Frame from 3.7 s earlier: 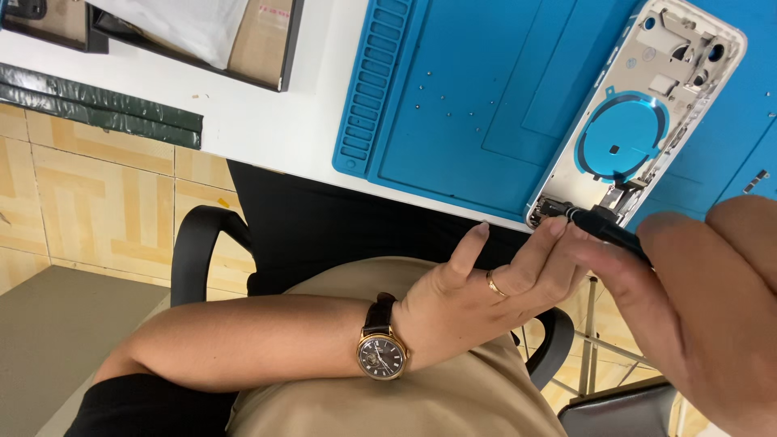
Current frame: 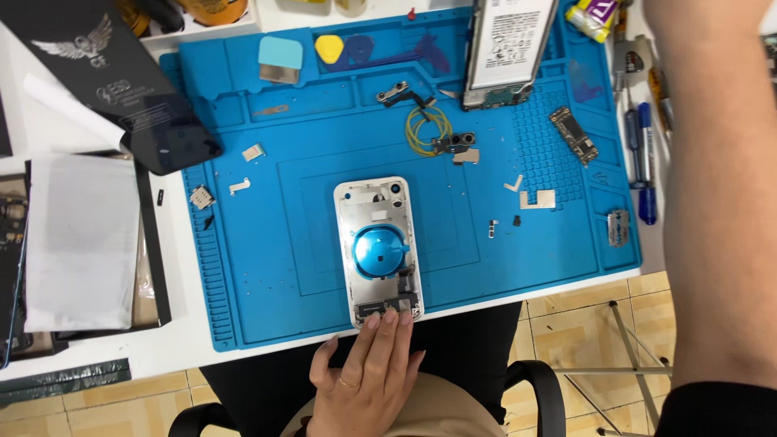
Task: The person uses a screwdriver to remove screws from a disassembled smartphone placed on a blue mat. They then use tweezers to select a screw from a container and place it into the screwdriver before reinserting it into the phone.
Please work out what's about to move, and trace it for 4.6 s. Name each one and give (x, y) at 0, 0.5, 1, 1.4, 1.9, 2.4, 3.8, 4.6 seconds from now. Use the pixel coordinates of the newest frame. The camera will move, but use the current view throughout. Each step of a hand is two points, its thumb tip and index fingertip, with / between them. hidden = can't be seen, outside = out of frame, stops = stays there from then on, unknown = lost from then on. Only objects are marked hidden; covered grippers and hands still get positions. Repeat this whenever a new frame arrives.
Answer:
black precision screwdriver: hidden (436, 157) (265, 210) (366, 224) (526, 317) (488, 306) (532, 349) (432, 322)
left hand: (417, 362)/(406, 323) (429, 342)/(412, 315) (432, 336)/(411, 315) (431, 345)/(413, 316) (423, 339)/(417, 312) (429, 347)/(418, 311) (416, 334)/(415, 310) (425, 347)/(407, 320)

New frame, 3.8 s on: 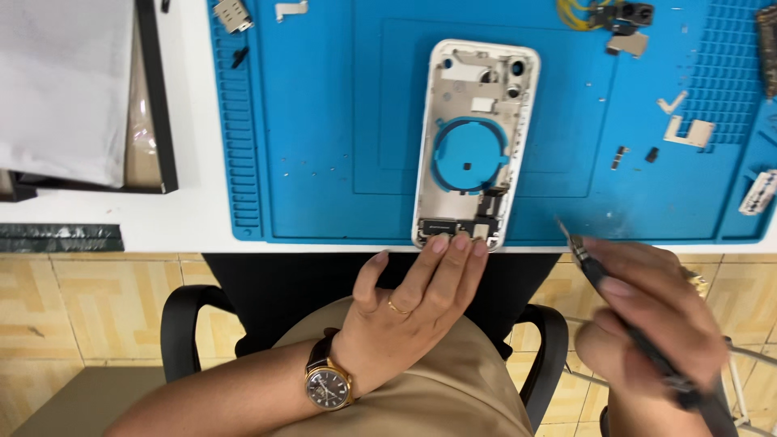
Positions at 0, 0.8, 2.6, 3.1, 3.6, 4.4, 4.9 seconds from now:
black precision screwdriver: (637, 330) (524, 272) hidden hidden hidden (351, 80) (324, 75)
tiny silver screw: hidden hidden (321, 155) (321, 155) (321, 155) (322, 158) (293, 140)
left hand: (468, 273)/(482, 249) (479, 291)/(470, 258) (475, 279)/(468, 259) (457, 273)/(459, 256) (480, 287)/(470, 253) (474, 281)/(466, 250) (471, 282)/(464, 251)
right hand: (595, 311)/(607, 286) (491, 271)/(497, 250) unknown

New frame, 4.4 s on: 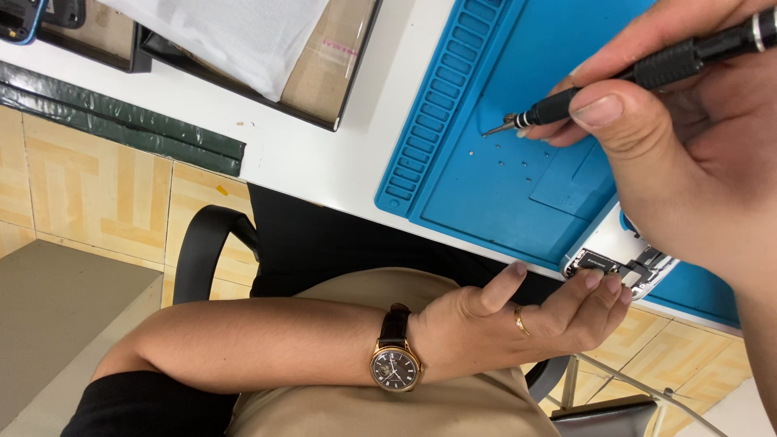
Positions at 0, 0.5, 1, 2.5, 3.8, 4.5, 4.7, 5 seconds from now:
black precision screwdriver: (649, 73) (643, 58) (634, 35) (720, 341) (609, 293) (720, 294) (715, 120) (644, 54)
tiny silver screw: (483, 134) (469, 103) (480, 112) hidden hidden hidden hidden hidden
left hand: (599, 320)/(626, 294) (599, 321)/(625, 295) (595, 326)/(623, 296) (595, 325)/(612, 296) (582, 319)/(589, 304) (595, 324)/(628, 295) (599, 328)/(628, 294) (595, 331)/(627, 292)
right hand: (578, 90)/(590, 70) (589, 80)/(579, 52) (613, 41)/(593, 32) (673, 333)/(705, 306) (592, 382)/(666, 336) (698, 347)/(716, 277) (668, 165)/(651, 119) (562, 88)/(585, 52)

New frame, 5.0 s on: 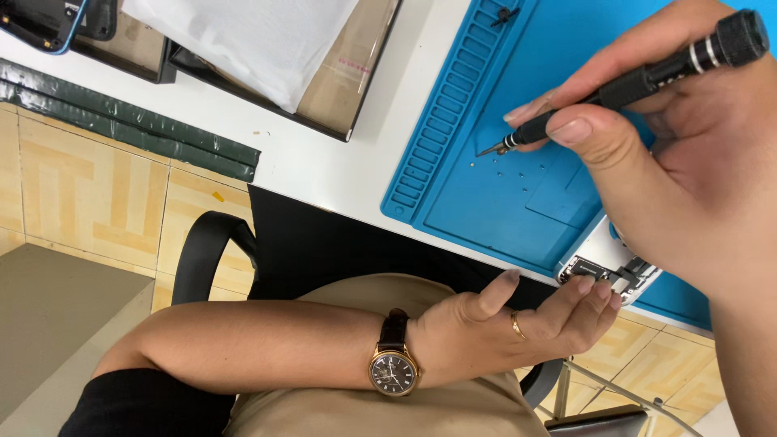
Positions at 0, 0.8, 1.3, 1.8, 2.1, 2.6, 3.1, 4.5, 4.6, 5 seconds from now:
black precision screwdriver: (625, 89) (645, 97) (642, 114) (689, 296) (693, 360) (675, 350) (598, 308) (745, 256) (720, 211) (682, 138)
left hand: (585, 338)/(615, 301) (575, 335)/(615, 302) (580, 332)/(616, 301) (584, 336)/(607, 298) (587, 328)/(590, 308) (583, 335)/(598, 309) (579, 330)/(573, 313) (590, 323)/(614, 301) stops
right hand: (554, 116)/(574, 84) (587, 115)/(601, 79) (587, 124)/(598, 103) (670, 303)/(683, 261) (650, 363)/(685, 326) (629, 349)/(667, 318) (607, 370)/(603, 323) (772, 269)/(771, 264) (771, 248)/(752, 200) (614, 148)/(634, 123)

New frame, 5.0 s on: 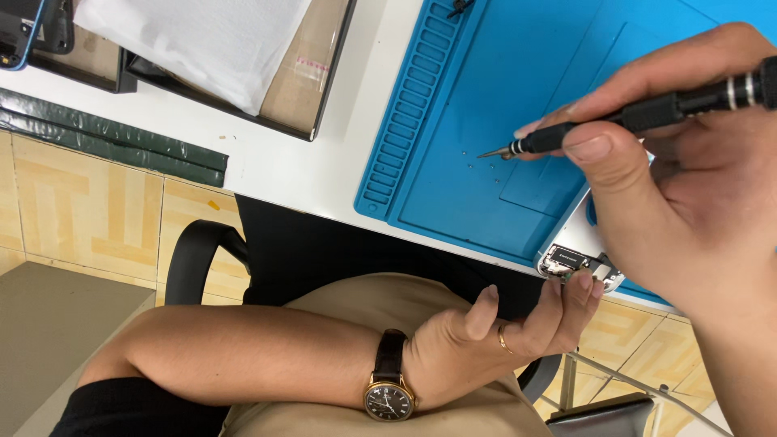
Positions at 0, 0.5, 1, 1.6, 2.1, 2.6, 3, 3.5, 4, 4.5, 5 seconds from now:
black precision screwdriver: (643, 115) (622, 107) (626, 101) (585, 52) (589, 51) (586, 55) (593, 55) (695, 353) (684, 347) (658, 352) (600, 302)
tiny silver screw: (464, 153) (475, 153) (485, 150) (440, 110) (448, 110) (447, 107) (449, 105) hidden hidden hidden hidden
left hand: (579, 311)/(594, 284) (573, 320)/(592, 288) (572, 321)/(593, 288) (568, 317)/(589, 289) (562, 317)/(590, 289) (562, 314)/(590, 289) (561, 318)/(590, 288) (574, 312)/(574, 284) (577, 327)/(578, 292) (553, 318)/(569, 293) (558, 316)/(571, 300)
right hand: (576, 130)/(597, 103) (551, 128)/(577, 96) (564, 115)/(584, 88) (515, 73)/(517, 57) (517, 72)/(527, 58) (516, 77)/(525, 55) (569, 95)/(555, 89) (672, 352)/(694, 334) (639, 333)/(674, 315) (601, 349)/(607, 310) (607, 331)/(634, 338)

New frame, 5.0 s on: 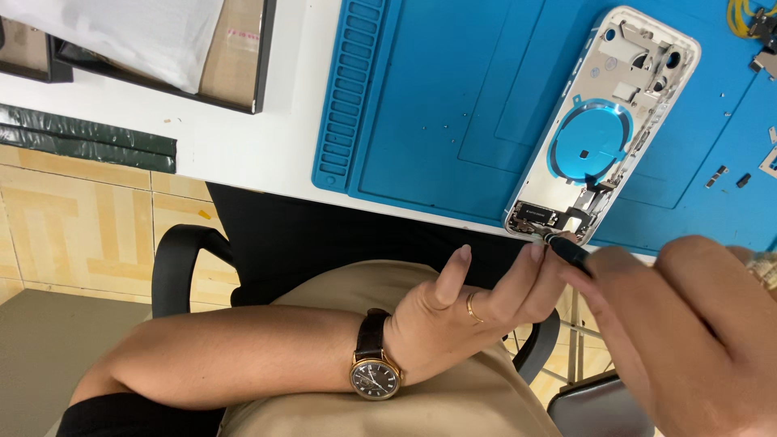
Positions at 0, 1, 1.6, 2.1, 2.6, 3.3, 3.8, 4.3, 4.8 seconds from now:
black precision screwdriver: (575, 255) (565, 40) (545, 45) hidden hidden (705, 308) (700, 309) (700, 309) (693, 311)
left hand: (540, 277)/(549, 258) (502, 264)/(571, 253) (505, 260)/(571, 250) (504, 254)/(570, 247) (504, 260)/(571, 249) (567, 318)/(573, 283) (570, 319)/(582, 301) (562, 312)/(582, 300) (562, 312)/(579, 297)
right hand: (584, 282)/(612, 286) (517, 78)/(521, 44) (484, 83)/(501, 47) unknown

